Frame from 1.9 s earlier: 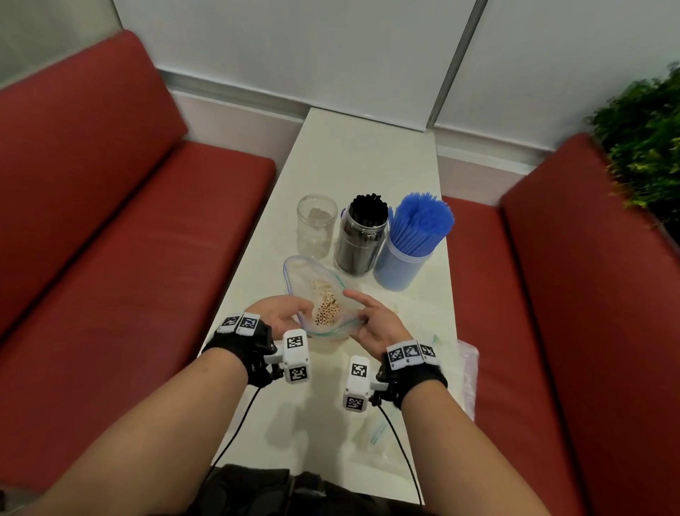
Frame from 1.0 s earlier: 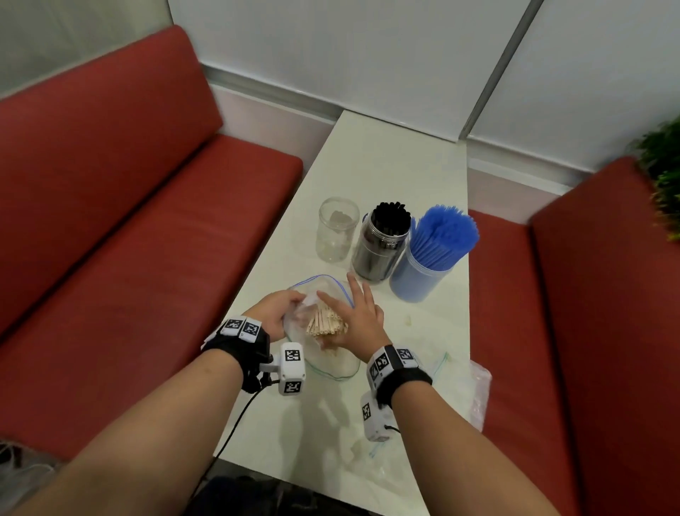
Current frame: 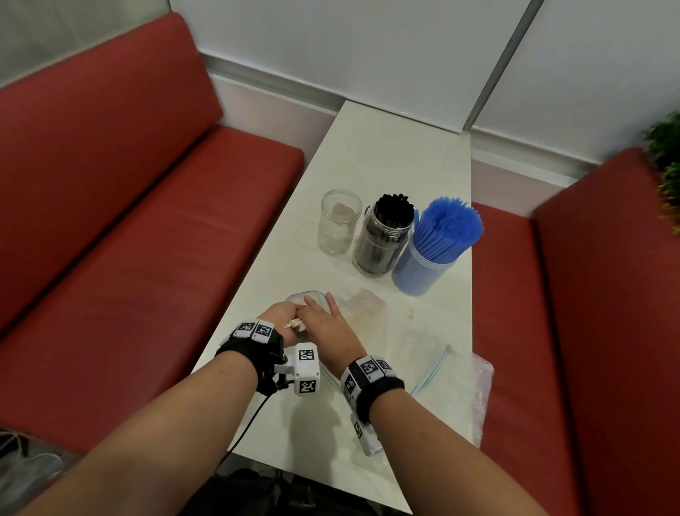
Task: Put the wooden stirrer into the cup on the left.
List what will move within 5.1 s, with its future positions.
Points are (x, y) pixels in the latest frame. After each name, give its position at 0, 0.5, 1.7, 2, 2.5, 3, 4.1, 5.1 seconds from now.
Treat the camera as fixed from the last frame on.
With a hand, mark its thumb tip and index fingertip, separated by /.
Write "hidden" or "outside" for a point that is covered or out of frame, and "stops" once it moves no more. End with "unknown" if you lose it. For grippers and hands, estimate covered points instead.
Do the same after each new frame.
clear zip bag of wooden stirrers: (338, 325) (325, 336) (322, 344) (322, 344) (322, 344) (322, 344) (325, 358) (328, 334)
bunch of wooden stirrers: (299, 323) (331, 297) (364, 198) (354, 210) (361, 176) (345, 220) (336, 226) (336, 226)
left hand: (313, 310)/(308, 310) (307, 302)/(309, 306) (356, 212)/(366, 218) (350, 228)/(348, 234) (322, 194)/(318, 193) (329, 221)/(325, 231) (306, 376)/(302, 346) (293, 318)/(317, 304)
right hand: (292, 328)/(294, 315) (337, 263)/(332, 270) (356, 152)/(361, 147) (335, 169)/(346, 185) (362, 156)/(359, 160) (338, 212)/(342, 215) (308, 347)/(306, 356) (330, 333)/(315, 319)

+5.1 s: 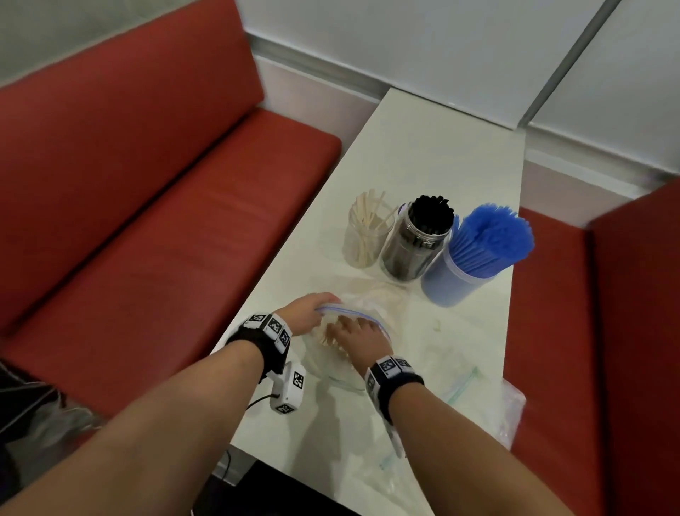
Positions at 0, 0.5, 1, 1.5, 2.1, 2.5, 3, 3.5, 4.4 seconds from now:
clear zip bag of wooden stirrers: (345, 338) (343, 327) (336, 323) (342, 325) stops
bunch of wooden stirrers: hidden hidden (377, 246) (396, 221) (385, 217) (384, 192) hidden hidden hidden
left hand: (310, 319)/(336, 306) (315, 293)/(333, 290) (337, 250)/(342, 263) (385, 256)/(390, 260) (360, 244)/(360, 252) (339, 304)/(348, 315) (344, 316)/(341, 298) (341, 296)/(342, 297) (384, 113)/(396, 162)
right hand: (347, 339)/(333, 321) (338, 319)/(330, 309) (394, 218)/(387, 216) (412, 177)/(410, 175) (386, 196)/(386, 203) (378, 195)/(382, 199) (378, 203)/(384, 195) (359, 278)/(343, 281) (381, 201)/(386, 218)

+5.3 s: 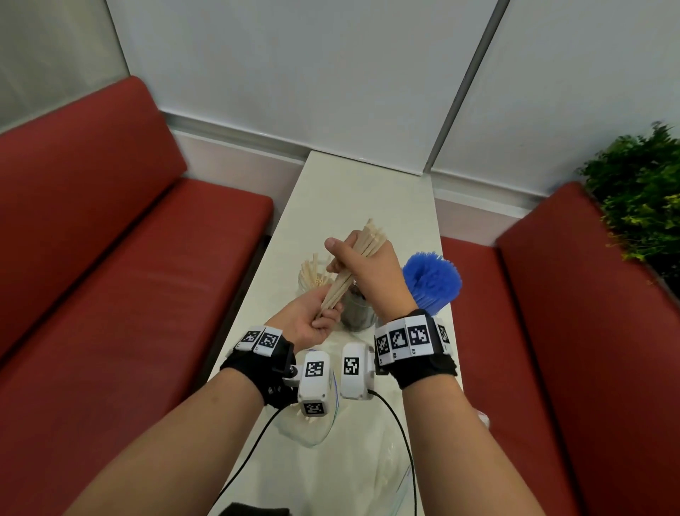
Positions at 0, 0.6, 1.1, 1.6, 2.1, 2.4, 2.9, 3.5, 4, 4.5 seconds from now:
bunch of wooden stirrers: (350, 270) (347, 234) hidden hidden hidden hidden hidden hidden hidden hidden
bunch of wooden stirrers: hidden hidden hidden hidden hidden hidden (334, 312) (379, 277) (347, 304) (335, 250)
left hand: (341, 291)/(342, 298) (306, 343)/(310, 355) (324, 373)/(309, 349) (303, 366)/(304, 367) (308, 350)/(308, 348) (299, 350)/(301, 345) (388, 275)/(355, 291) (378, 305)/(386, 320) (324, 318)/(324, 331) (302, 384)/(307, 396)
right hand: (331, 243)/(345, 259) (346, 229)/(342, 236) (309, 250)/(323, 228) (291, 280)/(310, 255) (326, 320)/(305, 316) (323, 352)/(300, 328) (308, 306)/(316, 316) (351, 248)/(378, 272) (341, 299)/(342, 306) (330, 248)/(330, 260)

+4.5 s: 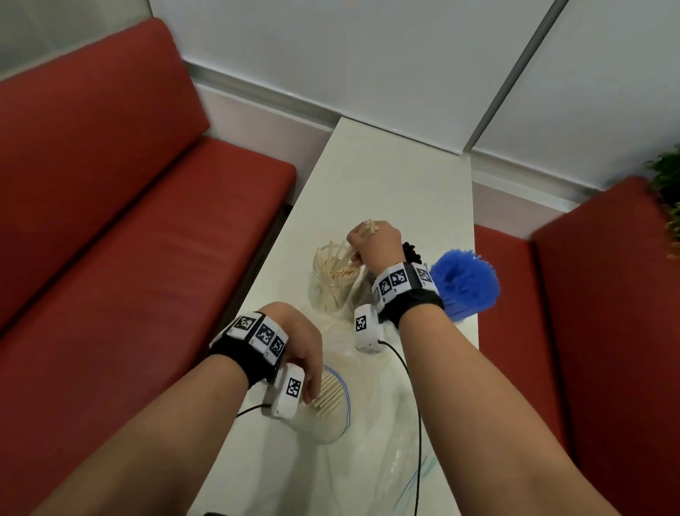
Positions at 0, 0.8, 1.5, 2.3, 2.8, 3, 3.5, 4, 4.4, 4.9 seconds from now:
bunch of wooden stirrers: hidden hidden hidden (347, 314) (419, 289) (429, 261) (383, 298) (362, 235) (351, 249) hidden
left hand: (309, 386)/(314, 398) (314, 363)/(313, 362) (315, 350)/(313, 353) (369, 313)/(335, 305) (378, 206)/(400, 238) (398, 289)/(414, 327) (359, 303)/(362, 316) (314, 381)/(322, 393) (331, 361)/(326, 346) (319, 360)/(315, 358)
right hand: (354, 237)/(353, 249) (314, 253)/(333, 226) (331, 277)/(322, 251) (327, 321)/(333, 336) (386, 264)/(399, 287) (397, 236)/(422, 266) (377, 279)/(380, 296) (361, 223)/(362, 232) (344, 251)/(344, 257) (325, 252)/(341, 226)

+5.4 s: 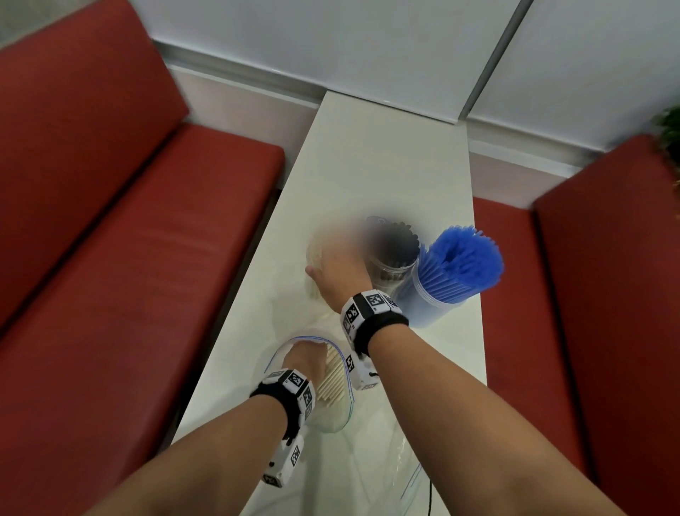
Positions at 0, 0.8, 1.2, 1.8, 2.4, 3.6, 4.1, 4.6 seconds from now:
bunch of wooden stirrers: hidden hidden hidden (381, 311) (402, 270) (373, 264) (358, 254) (343, 233)
left hand: (320, 358)/(313, 355) (313, 346)/(311, 330) unknown
right hand: (311, 263)/(328, 231) (336, 330)/(312, 315) unknown

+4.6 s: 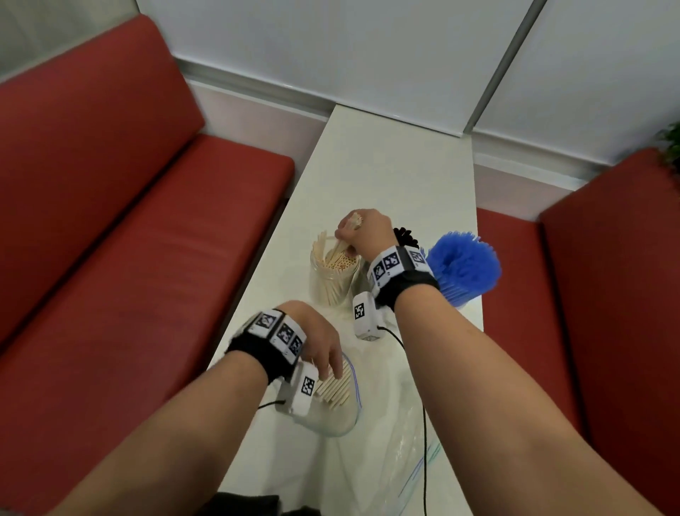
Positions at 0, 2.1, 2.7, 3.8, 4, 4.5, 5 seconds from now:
bunch of wooden stirrers: hidden (346, 325) (422, 251) (370, 299) (367, 290) (352, 219) (339, 240)
left hand: (330, 379)/(342, 375) (387, 293)/(345, 299) (397, 300)/(422, 306) (364, 315)/(361, 324) (345, 312)/(350, 318) (321, 379)/(328, 390) (324, 365)/(321, 356)
right hand: (340, 233)/(340, 231) (321, 329)/(327, 341) (365, 259)/(396, 290) (357, 279)/(364, 297) (356, 280)/(362, 294) (352, 206)/(352, 216) (324, 236)/(329, 229)

